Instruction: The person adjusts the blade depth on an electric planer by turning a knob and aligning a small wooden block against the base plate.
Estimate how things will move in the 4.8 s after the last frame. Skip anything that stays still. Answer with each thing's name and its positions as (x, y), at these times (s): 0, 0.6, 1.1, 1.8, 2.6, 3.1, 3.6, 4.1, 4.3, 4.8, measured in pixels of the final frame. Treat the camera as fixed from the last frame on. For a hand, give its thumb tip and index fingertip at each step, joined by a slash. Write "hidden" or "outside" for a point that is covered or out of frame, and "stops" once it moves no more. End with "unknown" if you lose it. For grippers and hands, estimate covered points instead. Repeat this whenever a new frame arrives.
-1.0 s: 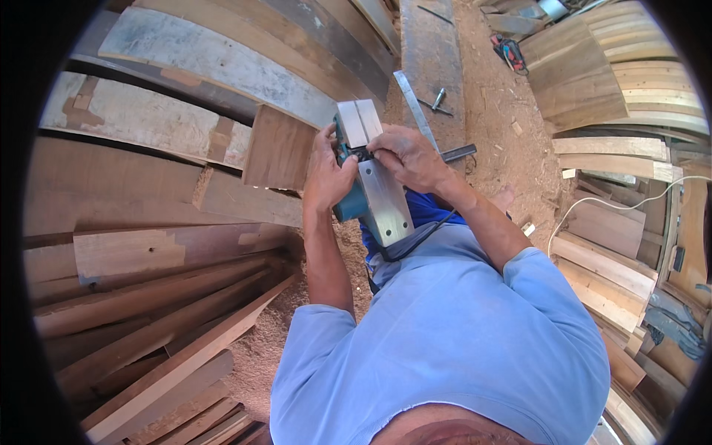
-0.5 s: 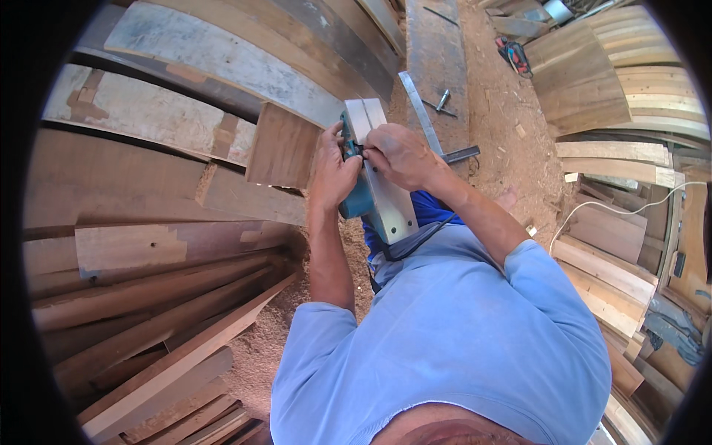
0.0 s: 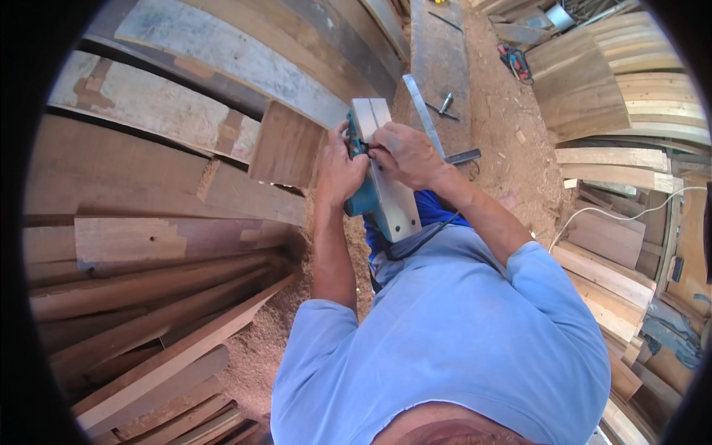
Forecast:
left hand: (360, 155)/(345, 124) (353, 149)/(341, 126) (355, 143)/(344, 125) (353, 138)/(343, 124) stops
right hand: (377, 151)/(378, 147) (377, 150)/(377, 144) (378, 150)/(379, 145) (397, 145)/(398, 140) (387, 148)/(390, 144) (400, 147)/(402, 143) (400, 145)/(402, 141) (398, 146)/(401, 143) (398, 144)/(401, 142) (393, 146)/(390, 143)

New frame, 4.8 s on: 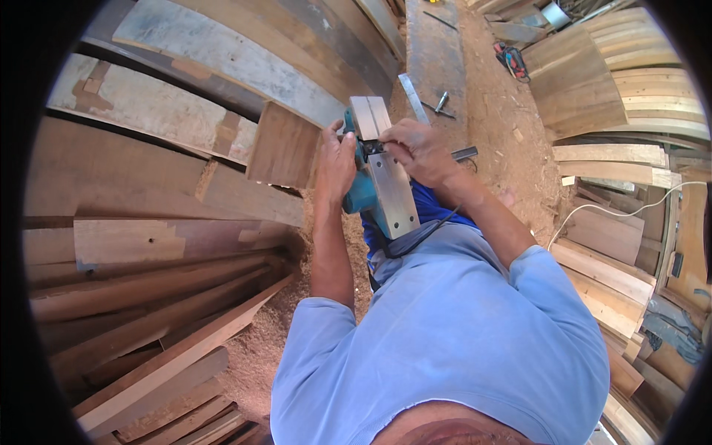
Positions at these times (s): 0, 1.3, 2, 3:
teal electric planer with metal base: (379, 169) (380, 166) (373, 156) (370, 154)
right hand: (390, 144)/(388, 141) (414, 164)/(397, 141) (425, 139)/(437, 131) (444, 128)/(451, 117)

